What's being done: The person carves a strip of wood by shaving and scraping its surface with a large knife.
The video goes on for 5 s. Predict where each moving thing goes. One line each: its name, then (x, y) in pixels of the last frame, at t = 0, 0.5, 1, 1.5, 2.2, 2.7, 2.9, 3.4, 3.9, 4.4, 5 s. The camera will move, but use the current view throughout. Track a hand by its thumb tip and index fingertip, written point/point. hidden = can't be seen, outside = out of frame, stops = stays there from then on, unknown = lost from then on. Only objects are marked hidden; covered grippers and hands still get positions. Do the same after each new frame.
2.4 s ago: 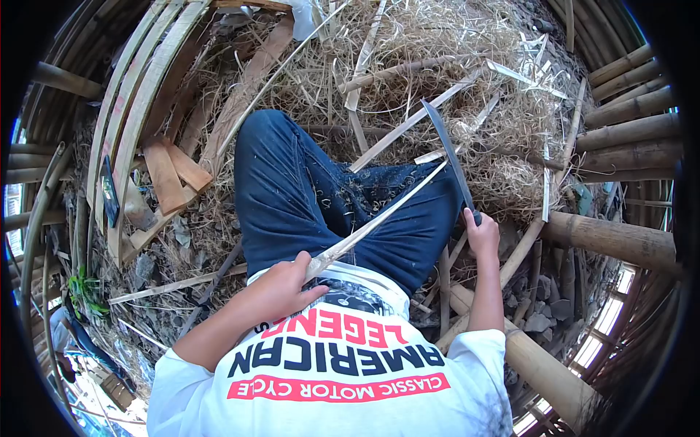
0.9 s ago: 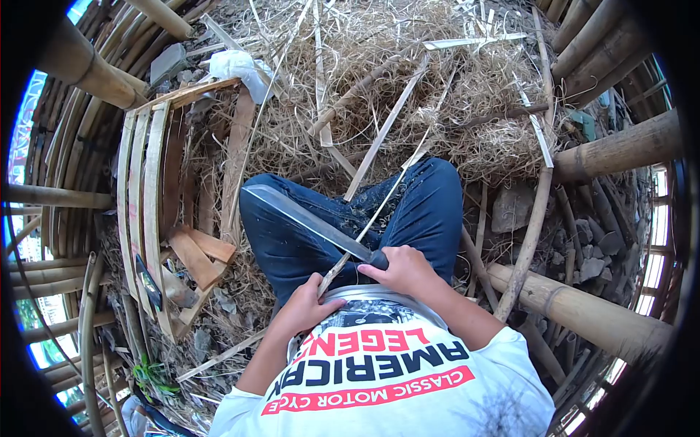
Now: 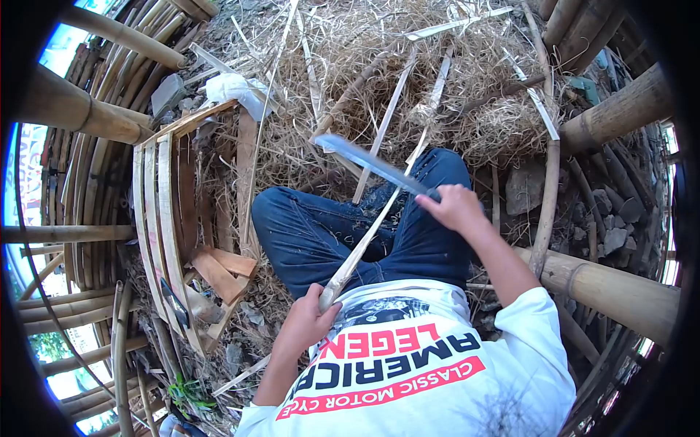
large knife with black handle: (383, 169) (419, 128) (383, 171) (361, 197) (428, 155) (421, 161) (424, 164) (424, 168) (415, 174) (407, 181) (403, 185)
long tapered pale wood strip: (375, 226) (375, 226) (382, 217) (374, 221) (363, 229) (363, 222) (360, 227) stops
left hand: (340, 304)/(325, 299) (334, 320)/(320, 314) (348, 303)/(332, 293) (339, 312)/(328, 301) (318, 320)/(309, 309) (313, 312)/(308, 301) (310, 313)/(306, 302) (317, 311)/(311, 298) (317, 309)/(311, 296) stops
right hand: (417, 199)/(442, 203) (443, 155)/(464, 165) (412, 219)/(433, 218) (409, 238)/(422, 233) (448, 174)/(441, 190) (447, 184)/(442, 201) (443, 186)/(438, 201) (443, 188)/(437, 206) (441, 191)/(437, 209) (433, 197)/(429, 215) (430, 201)/(428, 218)

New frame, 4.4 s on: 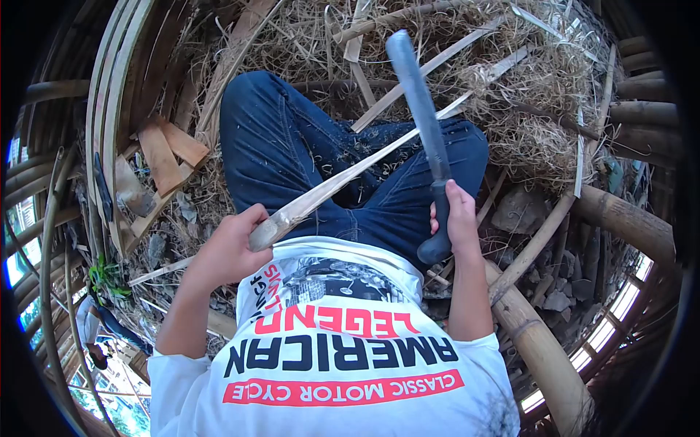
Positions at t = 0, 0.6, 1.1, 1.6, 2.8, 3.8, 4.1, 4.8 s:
large knife with black handle: (433, 142) (425, 143) (426, 142) (427, 145) (404, 147) (402, 148) (388, 159) (398, 155)
long tapered pale wood strip: (357, 169) (355, 170) (359, 167) (369, 162) stops
left hand: (269, 249)/(267, 230) (267, 249)/(265, 229) (271, 248)/(267, 228) (276, 247)/(276, 228) (279, 244)/(278, 224) (290, 242)/(289, 222) stops
right hand: (453, 177)/(436, 192) (446, 179)/(433, 194) (439, 179)/(425, 194) (438, 182)/(422, 197) (424, 192)/(412, 210) (417, 196)/(405, 212) (413, 204)/(401, 221) (419, 204)/(406, 218)

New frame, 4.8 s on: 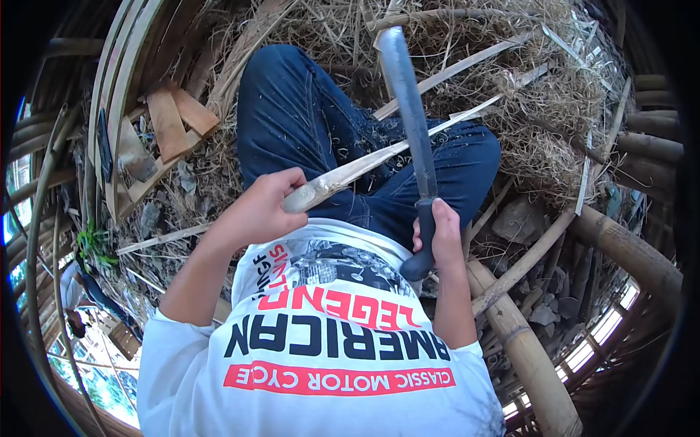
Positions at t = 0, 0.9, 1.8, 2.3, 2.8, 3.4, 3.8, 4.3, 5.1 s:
large knife with black handle: (420, 147) (388, 161) (401, 156) (382, 165) (369, 169) (373, 165) (373, 161) (377, 156) (402, 150)
long tapered pale wood strip: (390, 151) (379, 156) (380, 151) (379, 148) (379, 154) (381, 151) (381, 152) (378, 156) (376, 181)
left hand: (302, 215)/(302, 196) (298, 213)/(298, 194) (302, 213)/(302, 194) (303, 209)/(303, 194) (308, 215)/(305, 200) (310, 215)/(307, 200) (315, 220)/(312, 205) (322, 229)/(314, 215) (323, 233)/(320, 226)
right hand: (435, 199)/(419, 211) (423, 210)/(409, 224) (422, 205)/(407, 218) (419, 205)/(398, 224) (407, 214)/(397, 228) (411, 209)/(390, 227) (417, 204)/(388, 228) (421, 203)/(388, 229) (409, 245)/(423, 232)

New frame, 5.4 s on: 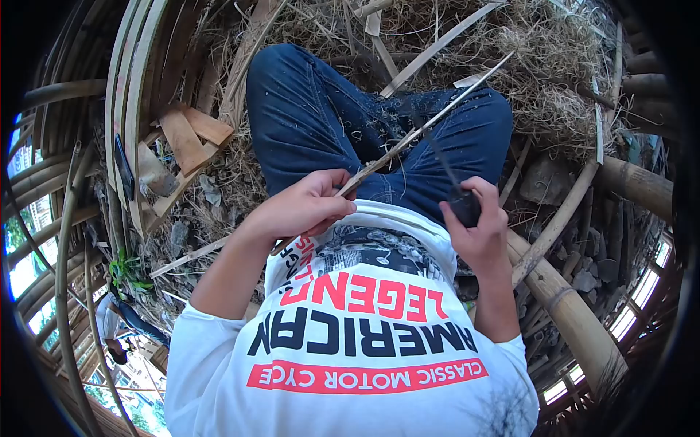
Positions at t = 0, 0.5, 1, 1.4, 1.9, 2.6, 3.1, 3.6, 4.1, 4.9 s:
large knife with black handle: (431, 140) (355, 160) (356, 125) (395, 118) (361, 150) (396, 146) (378, 152) (458, 131) (379, 155) (492, 120)
long tapered pale wood strip: (402, 144) (423, 156) (422, 157) (429, 158) (419, 164) (418, 163) (421, 163) (417, 163) (418, 156) (406, 158)
left hand: (353, 210)/(348, 204) (369, 228)/(366, 208) (371, 225)/(365, 210) (370, 233)/(368, 217) (368, 235)/(371, 216) (371, 233)/(370, 221) (370, 234)/(371, 212) (372, 232)/(372, 221) (366, 229)/(360, 207) (360, 230)/(355, 215)
right hand: (444, 206)/(466, 176) (446, 217)/(450, 197) (438, 204)/(445, 177) (462, 196)/(467, 172) (446, 229)/(449, 201) (471, 226)/(477, 202) (464, 212)/(469, 202) (481, 199)/(486, 184) (467, 219)/(470, 201) (516, 184)/(522, 173)

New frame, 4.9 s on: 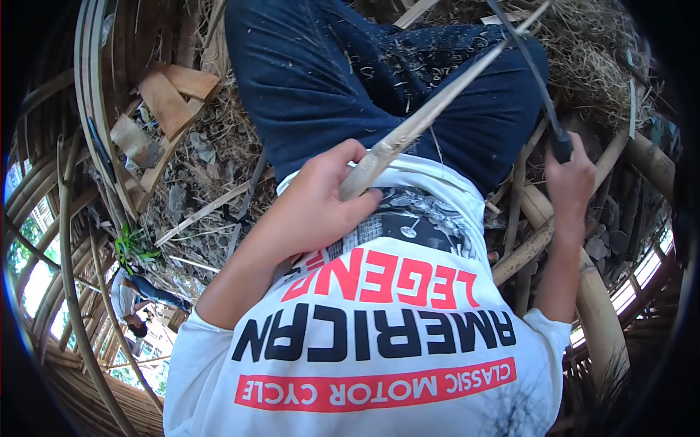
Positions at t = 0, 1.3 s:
large knife with black handle: (533, 68) (484, 26)
long tapered pale wood strip: (437, 104) (434, 90)
left hand: (379, 195)/(372, 174) (350, 193)/(349, 178)
right hand: (556, 146)/(563, 135) (529, 91)/(538, 90)

